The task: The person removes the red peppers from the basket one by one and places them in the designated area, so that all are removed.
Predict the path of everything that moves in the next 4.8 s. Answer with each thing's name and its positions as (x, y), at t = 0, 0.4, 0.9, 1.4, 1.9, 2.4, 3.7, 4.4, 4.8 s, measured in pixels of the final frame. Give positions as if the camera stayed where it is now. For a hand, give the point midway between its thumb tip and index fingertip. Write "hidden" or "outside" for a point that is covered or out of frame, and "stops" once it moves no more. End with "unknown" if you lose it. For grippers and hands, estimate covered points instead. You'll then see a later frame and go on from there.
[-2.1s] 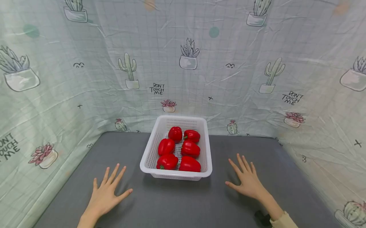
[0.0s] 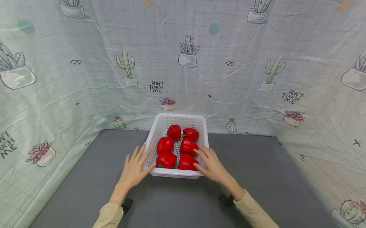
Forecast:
red bell pepper: (188, 163) (188, 163) (188, 163) (188, 163) (185, 165) (184, 165) (188, 162) (195, 158) (200, 155)
right hand: (193, 158) (189, 157) (184, 158) (181, 162) (180, 165) (179, 165) (185, 163) (191, 157) (196, 154)

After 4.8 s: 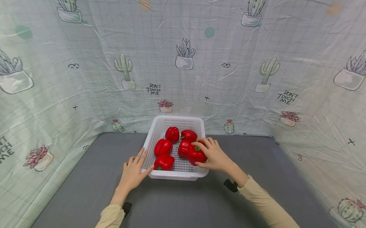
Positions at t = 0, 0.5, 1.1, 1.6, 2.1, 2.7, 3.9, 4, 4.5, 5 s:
red bell pepper: (197, 155) (205, 151) (217, 148) (224, 147) (226, 145) (223, 143) (222, 139) stops
right hand: (193, 155) (201, 152) (214, 149) (220, 148) (221, 145) (219, 145) (218, 139) stops

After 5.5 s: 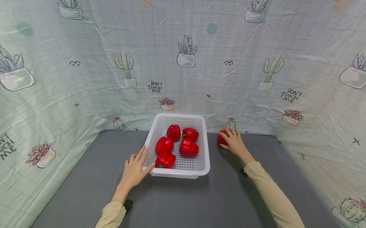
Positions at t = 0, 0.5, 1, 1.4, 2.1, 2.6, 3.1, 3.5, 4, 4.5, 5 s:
right hand: (219, 139) (217, 138) (208, 137) (199, 139) (186, 145) (182, 145) (180, 147) (180, 150) (182, 151) (183, 150) (184, 149)

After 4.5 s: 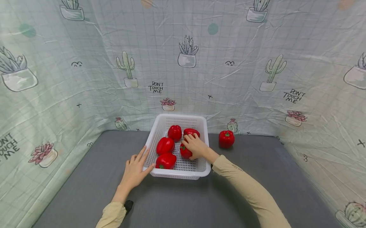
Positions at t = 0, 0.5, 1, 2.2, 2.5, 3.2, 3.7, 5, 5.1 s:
red bell pepper: (186, 150) (188, 149) (189, 148) (198, 146) (203, 145) (216, 148) (225, 152) (241, 151) (242, 150)
right hand: (184, 151) (185, 150) (186, 151) (194, 147) (198, 147) (212, 150) (221, 154) (239, 151) (240, 150)

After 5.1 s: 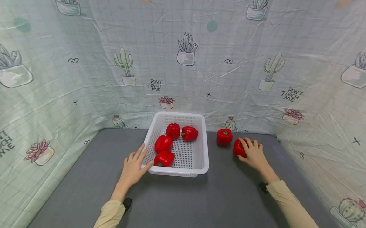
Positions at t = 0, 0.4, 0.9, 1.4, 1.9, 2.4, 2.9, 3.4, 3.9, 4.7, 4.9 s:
red bell pepper: (240, 148) (241, 142) (241, 138) stops
right hand: (238, 148) (239, 142) (239, 137) (238, 136) (236, 136) (236, 137) (236, 137) (236, 137) (237, 140) (229, 146) (223, 147)

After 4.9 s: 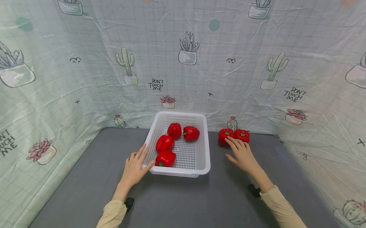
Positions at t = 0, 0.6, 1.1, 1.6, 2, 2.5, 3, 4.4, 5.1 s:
right hand: (225, 148) (201, 154) (186, 157) (173, 158) (167, 159) (164, 160) (163, 161) (166, 160) (167, 157)

